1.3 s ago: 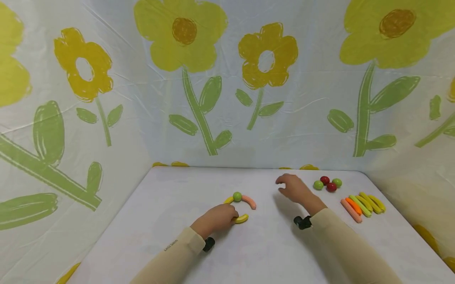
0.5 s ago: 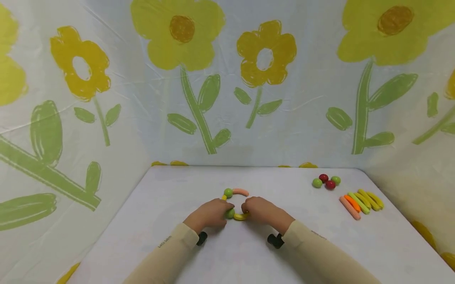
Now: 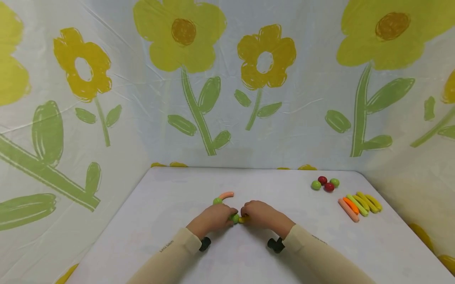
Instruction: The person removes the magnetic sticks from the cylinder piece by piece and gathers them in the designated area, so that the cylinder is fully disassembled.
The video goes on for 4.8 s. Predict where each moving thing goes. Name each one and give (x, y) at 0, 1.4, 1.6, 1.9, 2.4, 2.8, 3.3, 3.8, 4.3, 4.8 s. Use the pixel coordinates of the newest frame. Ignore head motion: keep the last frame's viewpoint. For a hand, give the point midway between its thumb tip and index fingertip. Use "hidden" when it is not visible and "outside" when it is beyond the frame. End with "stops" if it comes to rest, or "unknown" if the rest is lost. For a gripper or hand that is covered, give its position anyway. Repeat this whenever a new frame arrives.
yellow curved magnetic stick: (243, 220) (325, 203) (332, 207) (338, 207) (341, 208) stops
green magnetic ball: (235, 219) (235, 217) (235, 218) (235, 217) (236, 218) (239, 218) (241, 219) (247, 217) (249, 216) (293, 191)
right hand: (245, 222) (328, 207) (336, 209) (343, 209) (317, 205) (253, 213) (241, 218) (246, 218) (252, 216) (294, 193)

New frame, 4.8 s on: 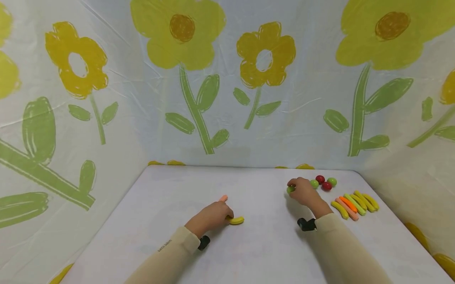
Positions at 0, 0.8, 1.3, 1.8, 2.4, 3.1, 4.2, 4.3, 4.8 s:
green magnetic ball: (291, 190) (319, 189) stops
yellow curved magnetic stick: (236, 221) (237, 220) (237, 221) (237, 220) (241, 221) (246, 221) (288, 206) (294, 205) (319, 204)
right hand: (291, 192) (322, 191) (324, 191) unknown

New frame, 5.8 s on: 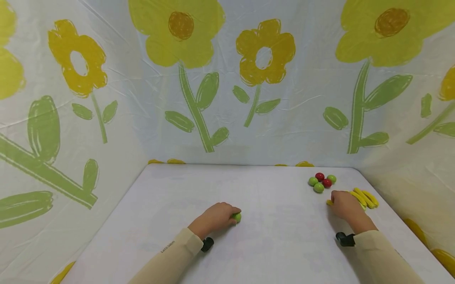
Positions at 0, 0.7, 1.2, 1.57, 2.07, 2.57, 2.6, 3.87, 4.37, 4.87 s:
green magnetic ball: (237, 217) (240, 214) (240, 212) (243, 210) (243, 210) (267, 197) (270, 195) hidden hidden (308, 185)
right hand: (335, 205) (276, 209) (241, 213) (244, 211) (243, 214) (268, 199) (271, 198) (306, 187) (306, 185) (268, 199)

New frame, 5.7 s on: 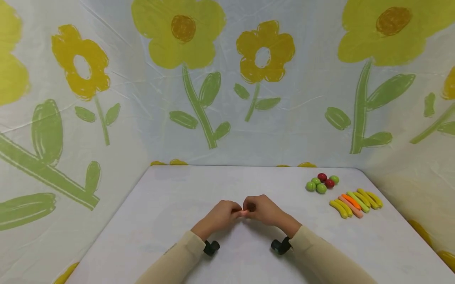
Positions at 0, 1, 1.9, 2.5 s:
pink curved magnetic stick: (243, 213) (265, 203) (322, 207) (327, 204)
left hand: (246, 217) (249, 210) (238, 207) (235, 207)
right hand: (245, 215) (268, 207) (324, 209) (332, 209)

